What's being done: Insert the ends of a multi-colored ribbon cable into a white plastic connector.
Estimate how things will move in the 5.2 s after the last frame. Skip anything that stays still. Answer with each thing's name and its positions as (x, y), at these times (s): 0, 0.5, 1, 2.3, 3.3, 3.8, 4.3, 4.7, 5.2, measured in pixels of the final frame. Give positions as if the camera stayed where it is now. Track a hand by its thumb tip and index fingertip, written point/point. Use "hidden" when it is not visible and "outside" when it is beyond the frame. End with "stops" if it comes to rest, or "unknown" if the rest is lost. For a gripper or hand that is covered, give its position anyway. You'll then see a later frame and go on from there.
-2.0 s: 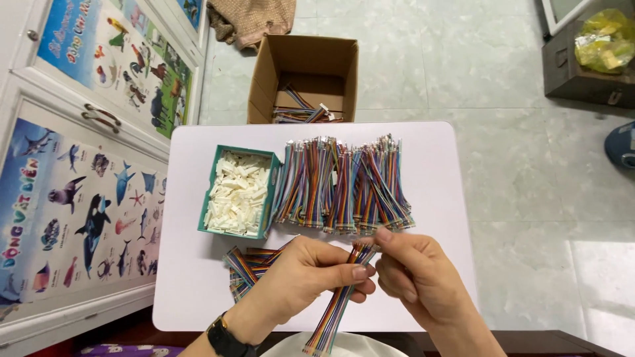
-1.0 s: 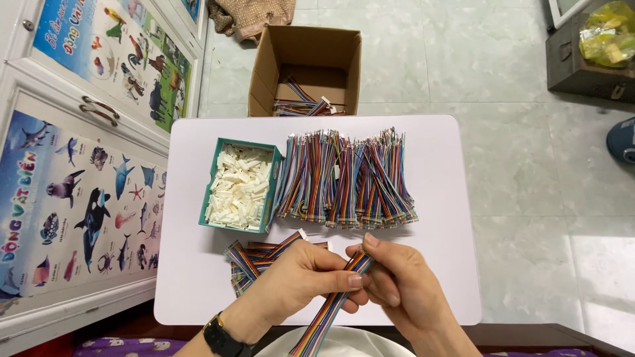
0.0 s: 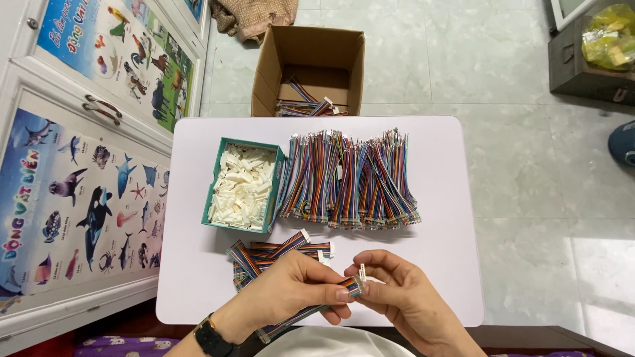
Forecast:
rainbow ribbon cable: (310, 310) (310, 308) (295, 305) (291, 301) (290, 301) (289, 298) (291, 300) (294, 300) (299, 300)
white plastic connector: (363, 274) (364, 289) (360, 290) (359, 286) (359, 289) (359, 285) (357, 284) stops
left hand: (344, 295)/(353, 296) (346, 298)/(355, 298) (339, 302)/(341, 310) (335, 299)/(336, 306) (334, 302)/(334, 309) (335, 298)/(335, 306) (337, 301)/(334, 306) (341, 301)/(340, 305) (341, 298)/(348, 309)
right hand: (364, 286)/(355, 259) (363, 300)/(347, 284) (372, 293)/(356, 281) (369, 287)/(353, 276) (370, 288)/(353, 277) (367, 287)/(354, 278) (362, 289)/(354, 278) (365, 291)/(356, 282) (356, 296)/(351, 291)

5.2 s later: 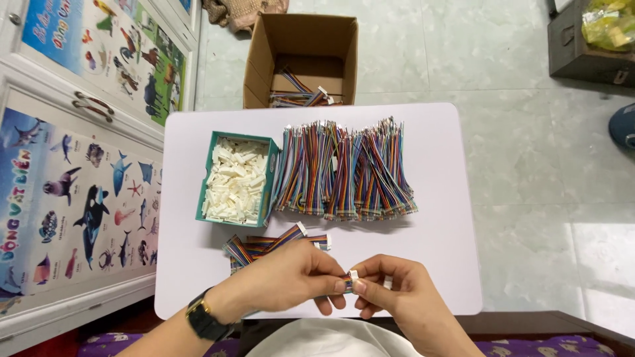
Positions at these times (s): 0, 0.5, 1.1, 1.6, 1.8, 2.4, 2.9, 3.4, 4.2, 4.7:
rainbow ribbon cable: (296, 292) (298, 283) (274, 278) (276, 275) (276, 275) (276, 275) hidden hidden hidden hidden
rainbow ribbon cable: hidden hidden hidden (358, 182) (351, 193) (327, 236) (334, 295) (333, 297) (329, 301) (326, 300)
white plastic connector: (353, 280) (351, 271) (323, 277) (322, 273) (322, 273) (322, 273) hidden hidden hidden hidden
left hand: (339, 290)/(346, 300) (341, 281)/(331, 295) (310, 263)/(311, 264) (332, 253)/(338, 244) (349, 241)/(363, 237) (317, 191)/(332, 196) (360, 264)/(357, 278) (359, 269)/(349, 283) (353, 270)/(361, 276) (354, 269)/(363, 272)
right hand: (354, 287)/(349, 282) (356, 276)/(353, 272) (343, 246)/(345, 249) (377, 210)/(382, 226) (353, 250)/(348, 254) (349, 291)/(345, 297) (367, 226)/(349, 245) (376, 219)/(350, 252) (380, 220)/(343, 257) (375, 232)/(381, 270)

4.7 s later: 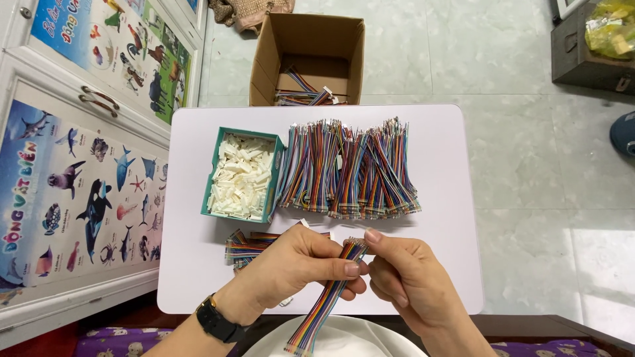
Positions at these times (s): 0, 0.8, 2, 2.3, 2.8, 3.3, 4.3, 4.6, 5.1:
rainbow ribbon cable: (326, 299) (324, 300) (305, 314) (305, 314) (288, 308) (288, 302) stops
left hand: (356, 269)/(365, 272) (358, 257)/(364, 265) (344, 294)/(351, 302) (347, 308)/(356, 308) (336, 301)/(337, 313) (339, 304)/(338, 308) (342, 304)/(335, 311) (337, 300)/(335, 307) (334, 294)/(327, 314)
right hand: (377, 232)/(382, 271) (370, 235)/(354, 240) (358, 287)/(341, 280) (359, 291)/(347, 267) (364, 293)/(350, 281) (366, 287)/(353, 272) (361, 290)/(354, 281) (349, 296)/(343, 290) (347, 293)/(342, 283)

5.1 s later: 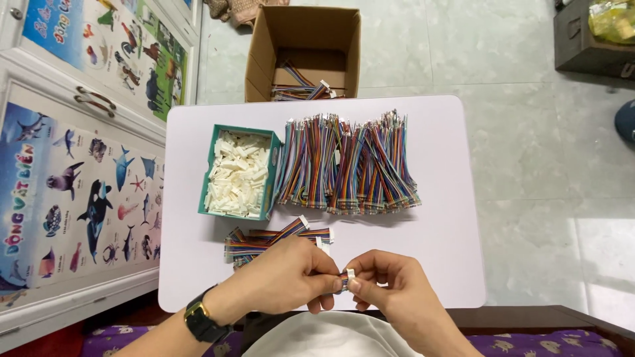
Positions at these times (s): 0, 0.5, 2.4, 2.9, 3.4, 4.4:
rainbow ribbon cable: (293, 295) (300, 269) (264, 249) (260, 252) stops
white plastic connector: (350, 278) (353, 263) (310, 249) (302, 252) stops
rainbow ribbon cable with white connector: hidden hidden (263, 280) (257, 286) (256, 264) (270, 268)
left hand: (336, 287)/(329, 307) (335, 270)/(319, 280) (296, 255)/(300, 250) (255, 317)/(249, 303) (277, 287)/(271, 286) (276, 296)/(258, 310)
right hand: (349, 287)/(344, 276) (356, 266)/(351, 256) (334, 341)/(346, 339) unknown

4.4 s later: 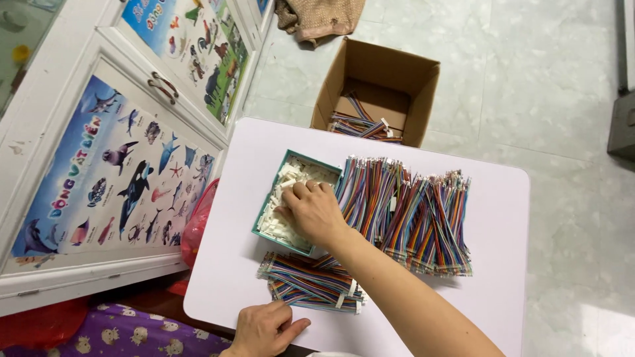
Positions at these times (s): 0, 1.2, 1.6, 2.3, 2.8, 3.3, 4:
rainbow ribbon cable: hidden hidden hidden (427, 240) (416, 293) (391, 273) (368, 325)
handful of white plastic connectors: (300, 206) hidden (420, 318) (442, 297) (430, 312) (419, 328) hidden
left hand: (305, 321)/(284, 331) (391, 261)/(395, 249) (400, 258)/(406, 237) (423, 261)/(410, 262) (409, 293)/(421, 301) (403, 308)/(408, 304) (404, 305)/(400, 313)
right hand: (277, 206)/(291, 198) (382, 233)/(366, 229) (428, 284)/(413, 285) (433, 257)/(432, 274) (423, 317)/(417, 328) (392, 329)/(392, 335) (408, 273)/(400, 284)

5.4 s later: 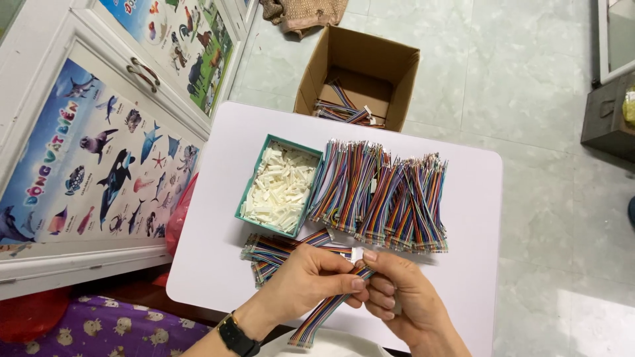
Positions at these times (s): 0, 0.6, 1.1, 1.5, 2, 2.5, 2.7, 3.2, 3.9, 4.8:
rainbow ribbon cable: (328, 305) (321, 305) (313, 277) (327, 291) (330, 296) (305, 296) (303, 297) (301, 295) (301, 298) (305, 302)
handful of white plastic connectors: (396, 305) (388, 294) (382, 286) (392, 292) (397, 295) (403, 298) (403, 298) (402, 301) (401, 304) (407, 310)
white plastic connector: hidden hidden (374, 270) (373, 261) (384, 279) (367, 279) (369, 279) (365, 281) (364, 288) (370, 291)
left hand: (359, 283)/(364, 284) (353, 275)/(357, 285) (344, 264)/(353, 265) (359, 281)/(367, 282) (364, 287)/(369, 293) (347, 291)/(351, 299) (345, 291)/(350, 298) (342, 293)/(345, 299) (339, 296)/(344, 302) (347, 302)/(352, 308)
right hand: (373, 254)/(375, 271) (357, 256)/(351, 259) (385, 257)/(361, 248) (380, 263)/(362, 252) (370, 258)/(358, 261) (375, 281)/(358, 273) (376, 282)/(359, 273) (372, 280)/(357, 273) (372, 290)/(357, 280) (379, 291)/(361, 283)

